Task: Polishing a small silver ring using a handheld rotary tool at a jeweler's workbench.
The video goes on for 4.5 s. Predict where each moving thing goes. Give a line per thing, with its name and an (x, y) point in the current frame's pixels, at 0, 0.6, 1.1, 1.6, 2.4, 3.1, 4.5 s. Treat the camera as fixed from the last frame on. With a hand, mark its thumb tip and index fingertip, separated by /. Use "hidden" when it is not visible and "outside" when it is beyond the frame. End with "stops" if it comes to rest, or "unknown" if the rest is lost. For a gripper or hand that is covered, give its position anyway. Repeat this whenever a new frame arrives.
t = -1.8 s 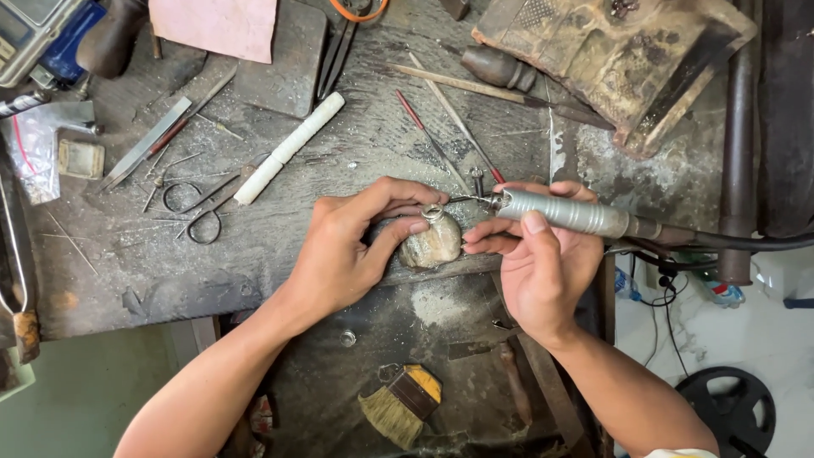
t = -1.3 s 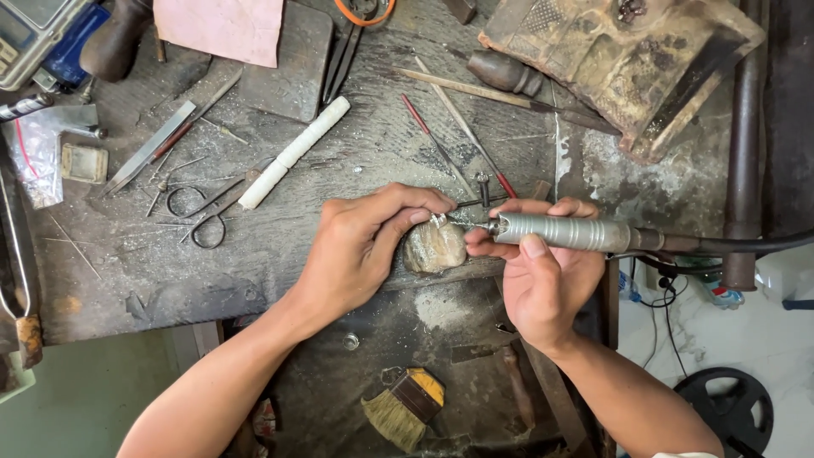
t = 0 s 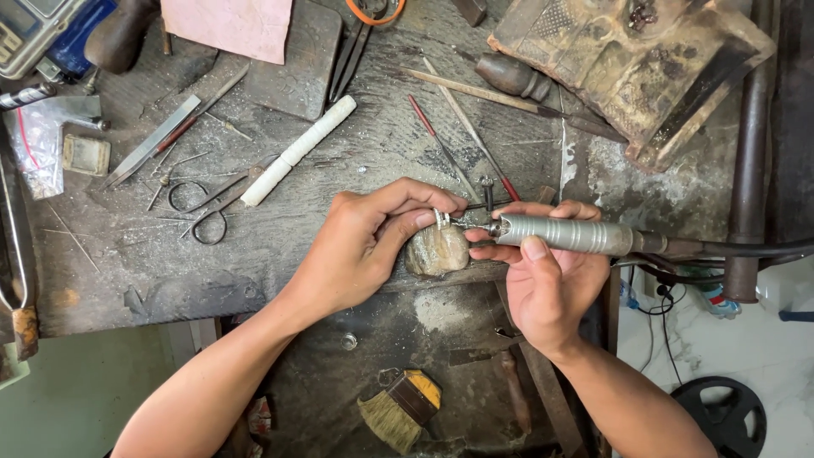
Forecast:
small silver ring: (441, 220) (444, 221) (445, 221) (410, 194) (408, 196) (408, 196) (449, 225)
silver rotary tool handpiece: (571, 235) (570, 247) (573, 253) (576, 249) (570, 266) (575, 263) (578, 259)
white wax stick: (299, 150) (299, 150) (299, 150) (299, 150) (438, 246) (384, 190) (306, 145)
left hand: (432, 211)/(452, 206) (438, 225)/(440, 216) (447, 236)/(440, 223) (421, 218)/(419, 185) (434, 257)/(440, 237) (379, 204)/(379, 182) (441, 232)/(444, 232)
right hand: (528, 238)/(550, 216) (521, 249)/(545, 221) (527, 249)/(550, 226) (524, 247)/(550, 225) (525, 269)/(555, 237) (524, 265)/(550, 239) (528, 252)/(557, 230)

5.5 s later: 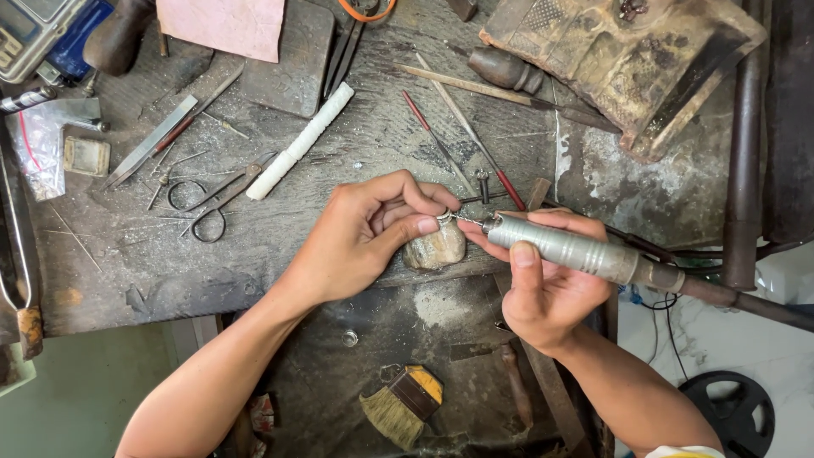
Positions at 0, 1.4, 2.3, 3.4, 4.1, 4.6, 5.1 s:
silver rotary tool handpiece: (566, 249) (564, 251) (576, 253) (555, 264) (563, 266) (561, 258) (560, 255)
right hand: (517, 241)/(536, 221) (512, 241)/(532, 217) (520, 240)/(553, 219) (485, 247)/(523, 219) (498, 247)/(531, 223) (491, 245)/(521, 221) (496, 241)/(523, 215)

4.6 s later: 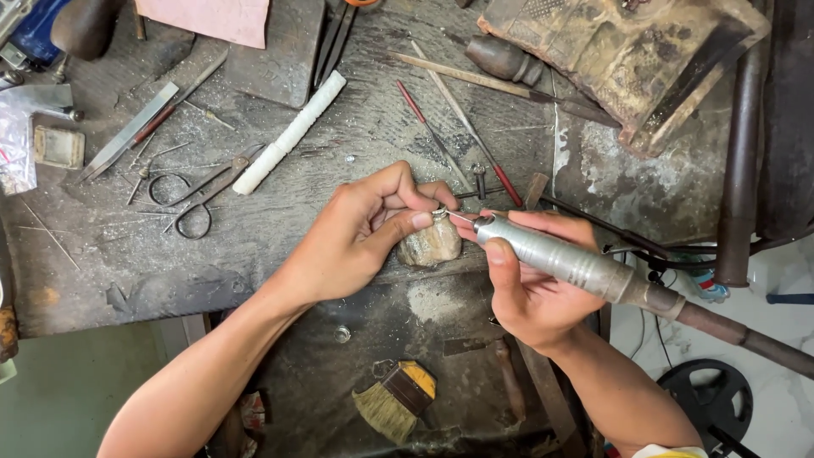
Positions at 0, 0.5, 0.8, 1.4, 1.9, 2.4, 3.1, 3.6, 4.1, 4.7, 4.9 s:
right hand: (486, 243)/(517, 218) (491, 238)/(519, 212) (490, 241)/(517, 214) (489, 238)/(516, 211) (489, 239)/(517, 215) (489, 238)/(518, 216) (483, 236)/(510, 211) (481, 238)/(506, 211) stops

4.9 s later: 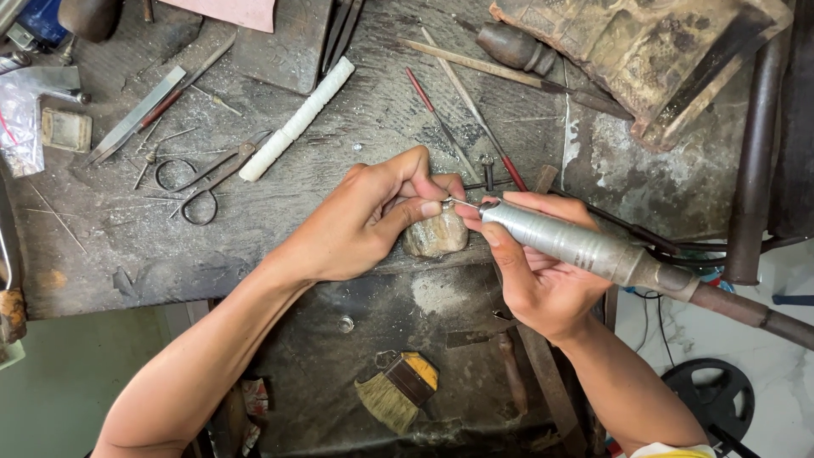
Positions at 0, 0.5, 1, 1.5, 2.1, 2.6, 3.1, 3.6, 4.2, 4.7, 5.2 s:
small silver ring: (446, 204) (447, 203) (447, 201) (446, 200) (445, 200) (410, 182) (404, 176) (404, 176) (404, 176) (445, 199) (449, 202)
silver rotary tool handpiece: (565, 243) (564, 242) (563, 241) (597, 254) (594, 226) (583, 214) (577, 226) (548, 245) (576, 233) (578, 235) (572, 243)
white wax stick: (298, 120) (298, 120) (298, 120) (298, 120) (298, 120) (298, 120) (298, 119) (417, 207) (294, 121) stops
left hand: (440, 203)/(426, 210) (439, 203)/(426, 214) (439, 203)/(426, 213) (434, 200)/(428, 209) (433, 201)/(431, 205) (403, 185)/(406, 184) (311, 122)/(282, 117) (414, 219)/(413, 205) (386, 184)/(398, 153) (437, 204)/(456, 187) (443, 208)/(442, 205)
right hand: (486, 229)/(510, 200) (484, 231)/(504, 201) (483, 228)/(505, 200) (533, 241)/(558, 206) (546, 227)/(564, 196) (535, 212)/(554, 184) (527, 225)/(550, 196) (501, 252)/(519, 220) (522, 233)/(548, 204) (530, 232)/(559, 209) (517, 234)/(541, 207)

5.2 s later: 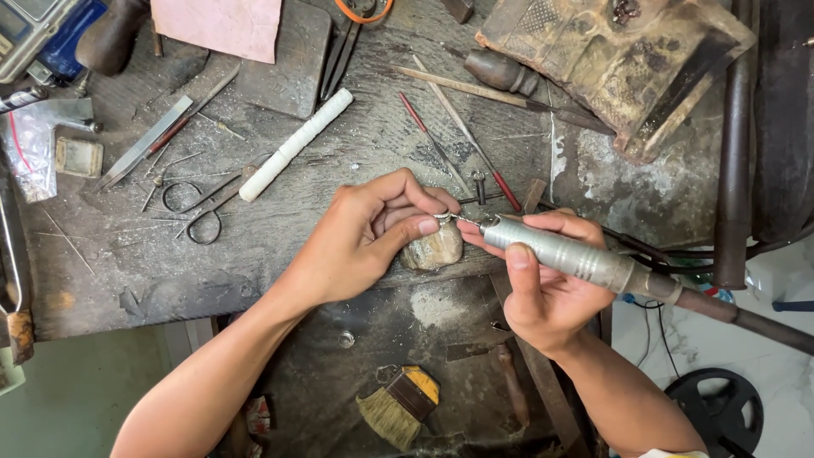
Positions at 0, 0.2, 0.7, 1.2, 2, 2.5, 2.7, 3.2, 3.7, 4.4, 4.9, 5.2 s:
left hand: (437, 223)/(436, 221) (437, 224)/(432, 224) (437, 221)/(422, 226) stops
right hand: (508, 246)/(529, 219) (504, 247)/(526, 222) (496, 250)/(521, 221) (487, 242)/(510, 216) (488, 245)/(503, 217) (498, 246)/(524, 221) (496, 245)/(518, 218) (484, 245)/(502, 216) (481, 238)/(499, 214) (492, 250)/(512, 221) (489, 246)/(505, 216) (476, 240)/(496, 214)

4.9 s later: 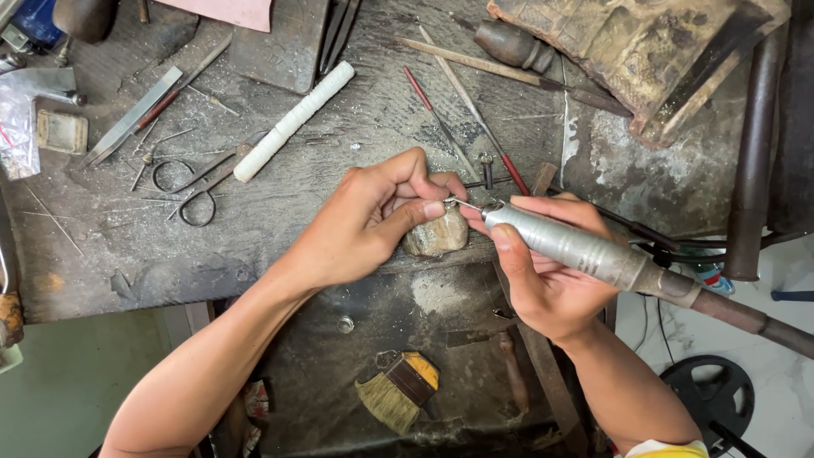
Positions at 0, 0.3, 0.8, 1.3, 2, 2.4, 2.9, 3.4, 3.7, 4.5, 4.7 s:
silver rotary tool handpiece: (570, 247) (568, 243) (569, 236) (568, 241) (572, 250) (567, 255) (599, 255) (575, 253) (572, 251) (567, 247) (566, 246)
left hand: (441, 204)/(418, 209) (443, 208)/(423, 213) (444, 204)/(424, 214) (443, 206)/(427, 215) (442, 206)/(432, 209) (445, 206)/(427, 217) (443, 205)/(437, 208) (440, 184)/(460, 180) (455, 217)/(462, 187) stops
right hand: (498, 233)/(516, 202) (485, 227)/(507, 199) (492, 228)/(506, 197) (487, 231)/(504, 199) (498, 238)/(517, 205) (488, 232)/(508, 204) (529, 234)/(546, 201) (513, 243)/(529, 200) (512, 242)/(525, 201) stops

